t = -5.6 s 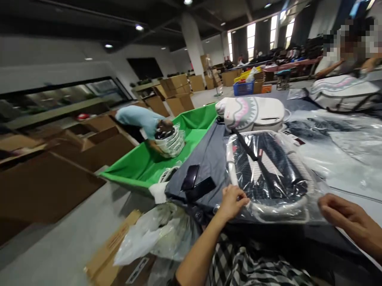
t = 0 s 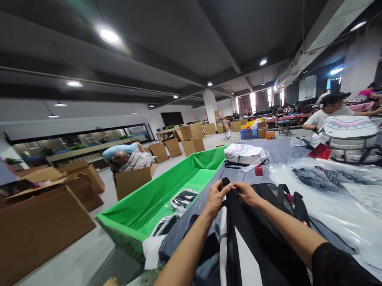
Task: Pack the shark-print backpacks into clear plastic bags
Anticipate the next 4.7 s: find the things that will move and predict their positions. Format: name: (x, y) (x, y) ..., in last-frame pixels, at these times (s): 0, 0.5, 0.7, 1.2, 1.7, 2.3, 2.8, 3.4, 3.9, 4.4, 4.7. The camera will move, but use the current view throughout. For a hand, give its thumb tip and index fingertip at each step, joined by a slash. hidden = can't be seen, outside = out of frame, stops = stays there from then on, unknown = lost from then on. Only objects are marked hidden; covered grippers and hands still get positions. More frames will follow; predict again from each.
white shark-print backpack with black back: (263, 238) (269, 235) (271, 232) (267, 226) (263, 217) (273, 230) (264, 231) (264, 227) (262, 237) (279, 265) (269, 252)
left hand: (232, 182)/(231, 184) (244, 184)/(241, 187) (255, 190)/(254, 181) (288, 195)/(291, 200) (281, 194)/(286, 201) (291, 188)/(296, 186) (282, 208)/(288, 205) (254, 223)/(255, 232) (241, 206)/(242, 195) (244, 204)/(244, 208) (268, 215)/(255, 202)

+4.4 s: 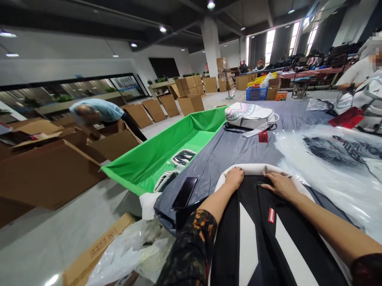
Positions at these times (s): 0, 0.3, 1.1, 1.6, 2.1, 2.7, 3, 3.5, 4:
white shark-print backpack with black back: (269, 230) (261, 219) (262, 211) (263, 219) (260, 222) (259, 228) (264, 230) (270, 228) (262, 197)
left hand: (242, 174)/(242, 177) (269, 190)/(255, 173) (264, 182)/(256, 169) (275, 233)/(270, 219) (266, 239)/(267, 231) (265, 224)/(265, 202) (271, 242)/(267, 208) (282, 220)/(279, 196) (275, 223)/(277, 198)
right hand: (262, 184)/(264, 178) (259, 173)/(263, 171) (272, 175)/(270, 168) (257, 222)/(254, 220) (262, 249)/(259, 245) (265, 282)/(264, 285) unknown

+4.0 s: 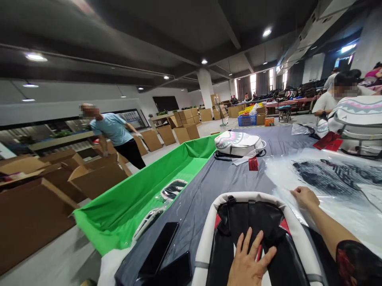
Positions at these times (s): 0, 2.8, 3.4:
white shark-print backpack with black back: (254, 250) outside outside
clear plastic bag with black print: (316, 187) outside outside
left hand: outside/(274, 249) outside outside

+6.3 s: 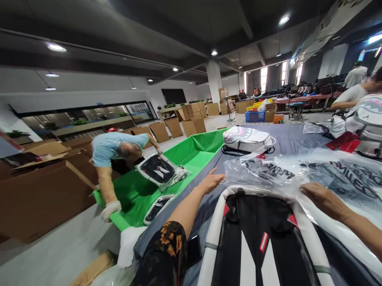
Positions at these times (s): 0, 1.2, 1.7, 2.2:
white shark-print backpack with black back: (263, 246) hidden hidden (258, 229)
clear plastic bag with black print: (269, 175) hidden hidden (268, 258)

